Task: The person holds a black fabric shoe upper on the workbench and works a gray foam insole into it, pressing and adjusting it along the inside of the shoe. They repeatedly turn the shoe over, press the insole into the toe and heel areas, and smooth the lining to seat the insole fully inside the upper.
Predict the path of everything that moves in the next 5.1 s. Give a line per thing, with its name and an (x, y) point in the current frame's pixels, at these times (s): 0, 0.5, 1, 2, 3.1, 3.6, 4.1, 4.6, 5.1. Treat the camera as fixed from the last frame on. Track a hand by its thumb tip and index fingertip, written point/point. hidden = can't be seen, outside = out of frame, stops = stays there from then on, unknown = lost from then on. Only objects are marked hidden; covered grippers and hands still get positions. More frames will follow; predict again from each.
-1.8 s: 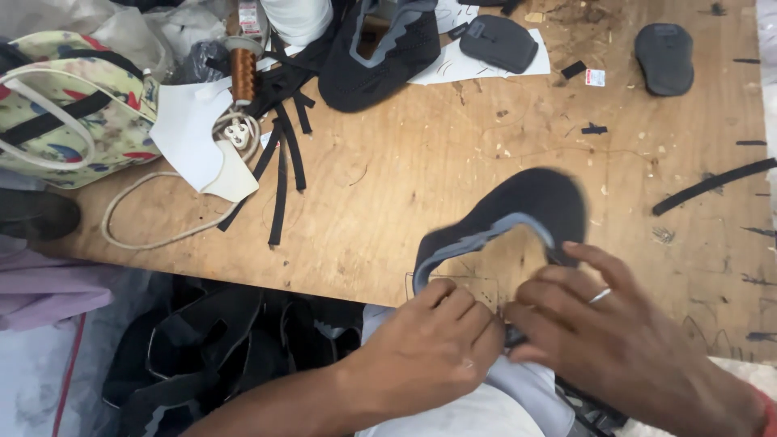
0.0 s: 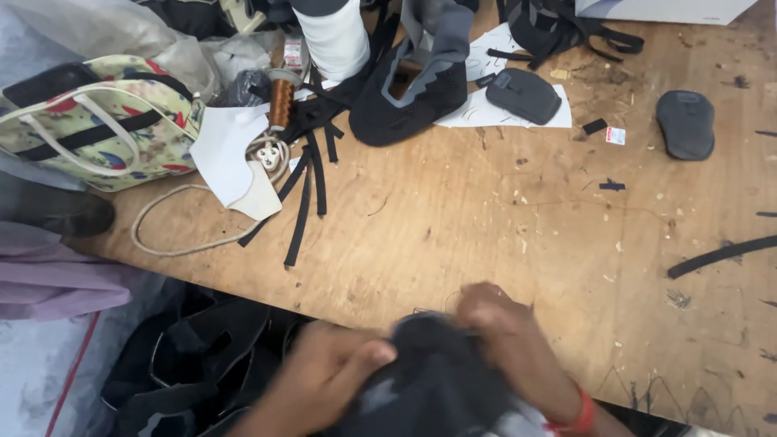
black and gray shoe upper: (410, 83) (410, 83) (476, 156) (505, 328) (517, 293) (448, 233) (470, 201) (481, 202) (492, 205)
left hand: (392, 362)/(386, 385) (344, 202)/(344, 197) (488, 178)/(464, 188) (449, 236)/(458, 208) (475, 181)/(488, 180) (472, 267)/(470, 224) (455, 242)/(467, 216) (461, 240)/(465, 232) (470, 249)/(483, 227)
right hand: (449, 337)/(442, 322) (564, 320)/(549, 313) unknown

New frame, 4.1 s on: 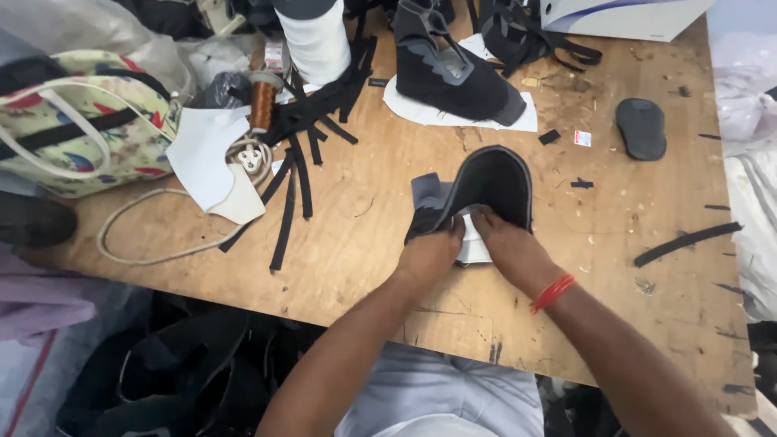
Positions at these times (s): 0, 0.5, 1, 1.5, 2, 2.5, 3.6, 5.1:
black and gray shoe upper: (467, 200) (476, 201) (485, 205) (462, 216) (476, 202) (491, 206) (481, 182) (503, 224)
left hand: (445, 242)/(456, 215) (450, 239)/(453, 232) (460, 247)/(471, 226) (464, 246)/(467, 220) (457, 250)/(460, 230) (460, 251)/(462, 229) (477, 245)/(467, 218) (482, 260)/(479, 247)
right hand: (490, 241)/(472, 213) (484, 233)/(483, 213) (490, 228)/(492, 222) (489, 277)/(494, 255) (489, 235)/(486, 220) (483, 234)/(485, 224) (469, 207)/(471, 200) (486, 254)/(482, 249)

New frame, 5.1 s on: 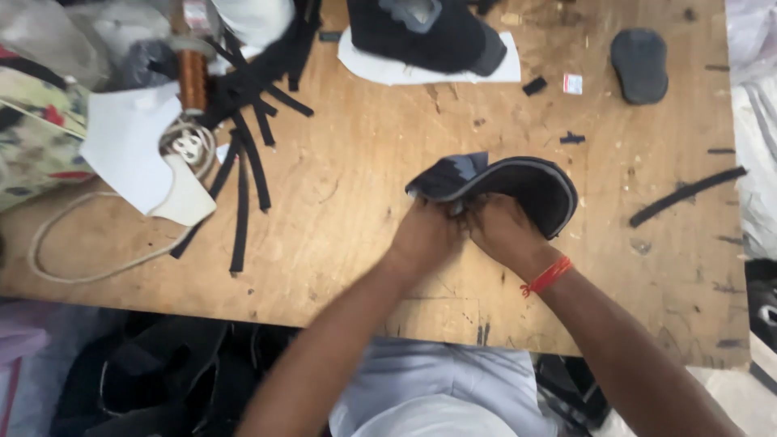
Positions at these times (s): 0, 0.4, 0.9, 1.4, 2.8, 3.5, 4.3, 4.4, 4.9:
black and gray shoe upper: (488, 185) (451, 163) (445, 199) (442, 189) (456, 189) (470, 191) (391, 201) (391, 205) (403, 204)
left hand: (466, 226)/(462, 209) (435, 184)/(436, 174) (431, 257)/(429, 242) (429, 234)/(439, 202) (429, 254)/(439, 231) (452, 222)/(448, 217) (398, 213)/(404, 189) (395, 224)/(405, 193) (414, 226)/(418, 187)
right hand: (470, 217)/(466, 210) (483, 234)/(463, 198) (467, 234)/(446, 196) (464, 240)/(450, 202) (468, 204)/(463, 193) (438, 228)/(431, 196) (440, 213)/(425, 182) (437, 218)/(420, 188) (437, 214)/(427, 191)

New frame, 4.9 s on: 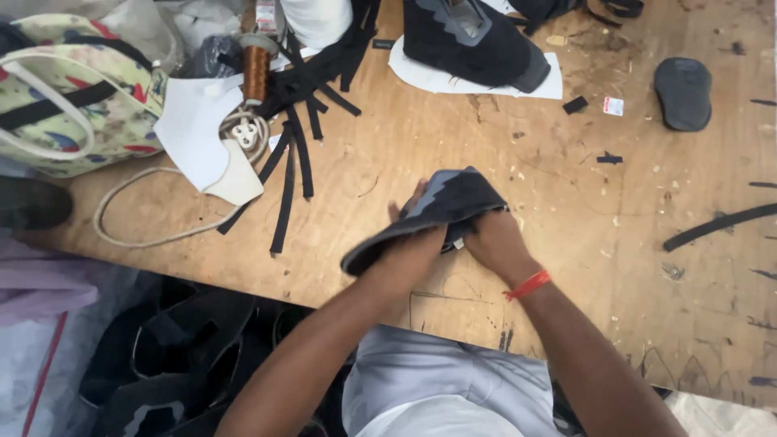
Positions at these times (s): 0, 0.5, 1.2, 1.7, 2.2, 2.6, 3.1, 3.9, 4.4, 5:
black and gray shoe upper: (435, 212) (429, 201) (429, 217) (426, 222) (440, 209) (441, 202) (444, 198) (408, 210) (462, 201) (483, 200)
left hand: (444, 234)/(451, 198) (432, 226)/(441, 197) (429, 227)/(429, 213) (419, 231)/(427, 211) (434, 220)/(435, 209) (426, 229)/(433, 201) (431, 259)/(442, 230) (451, 253)/(457, 223) (437, 231)/(440, 187) (441, 214)/(452, 180)
right hand: (466, 225)/(459, 202) (472, 219)/(468, 209) (461, 239)/(459, 233) (465, 251)/(459, 241) (462, 261)/(455, 224) (445, 275)/(452, 216) (445, 229)/(438, 209) (446, 191)/(440, 165) (452, 248)/(431, 227) (463, 218)/(458, 185)

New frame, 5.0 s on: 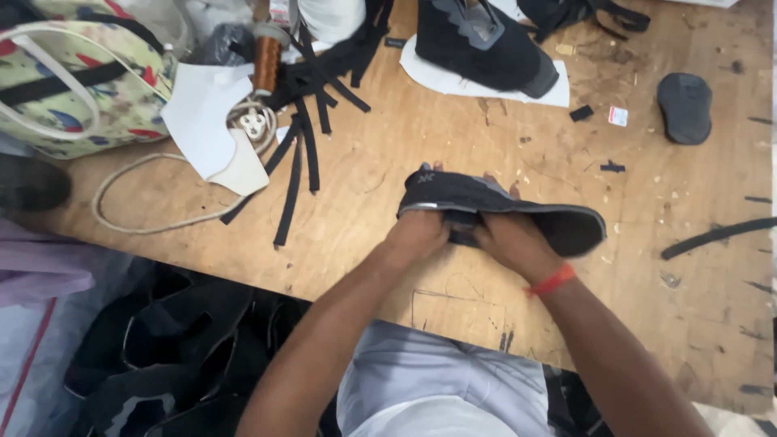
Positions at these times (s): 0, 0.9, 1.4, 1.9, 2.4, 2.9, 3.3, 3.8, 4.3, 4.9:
black and gray shoe upper: (492, 206) (504, 202) (500, 217) (502, 218) (509, 212) (500, 224) (457, 285) hidden hidden hidden
black and gray shoe upper: hidden hidden hidden hidden (426, 148) (426, 148) (426, 148) (440, 123) (533, 299) (474, 212)
left hand: (449, 219)/(461, 185) (455, 236)/(463, 212) (452, 250)/(456, 231) (472, 278)/(471, 225) (489, 299)/(479, 235) (484, 317)/(472, 295) (418, 307)/(461, 268) (436, 165)/(437, 136) (537, 305)/(518, 286) (460, 122)/(454, 116)
right hand: (471, 223)/(467, 190) (494, 211)/(484, 191) (501, 222)/(497, 213) (493, 241)/(483, 220) (507, 237)/(493, 217) (460, 258)/(436, 235) (442, 348)/(413, 336) (492, 333)/(481, 326) (579, 290)/(576, 247) (514, 242)/(521, 205)

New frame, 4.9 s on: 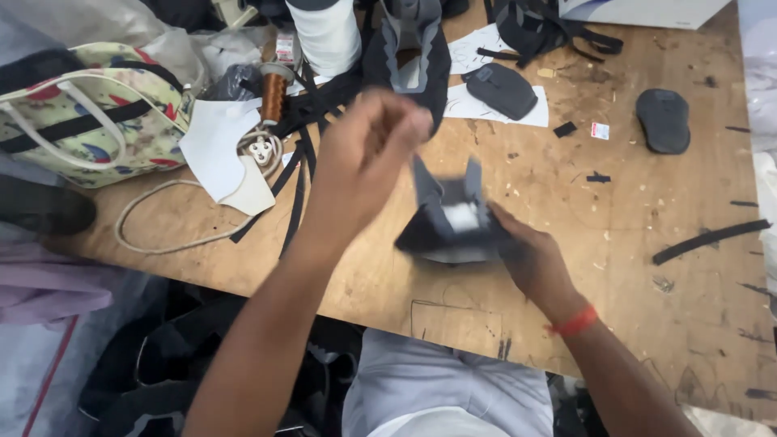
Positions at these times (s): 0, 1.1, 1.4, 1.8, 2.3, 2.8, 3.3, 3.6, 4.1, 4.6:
black and gray shoe upper: (459, 228) (469, 190) (475, 189) (479, 202) (481, 202) (453, 197) (478, 182) (473, 209) (467, 225) (472, 221)
left hand: (433, 145)/(429, 140) (451, 228)/(457, 210) (456, 233)/(457, 226) (450, 251)/(448, 251) (467, 246)/(455, 253) (472, 243)/(461, 218) (470, 236)/(459, 212) (471, 240)/(466, 209) (483, 226)/(477, 194) (480, 258)/(481, 217)
right hand: (498, 254)/(502, 220) (489, 214)/(479, 200) (476, 216)/(479, 205) (487, 227)/(485, 218) (486, 228)/(489, 229) (445, 208)/(440, 184) (462, 203)/(461, 197) (466, 229)/(455, 205) (476, 238)/(471, 210) (474, 247)/(469, 218)

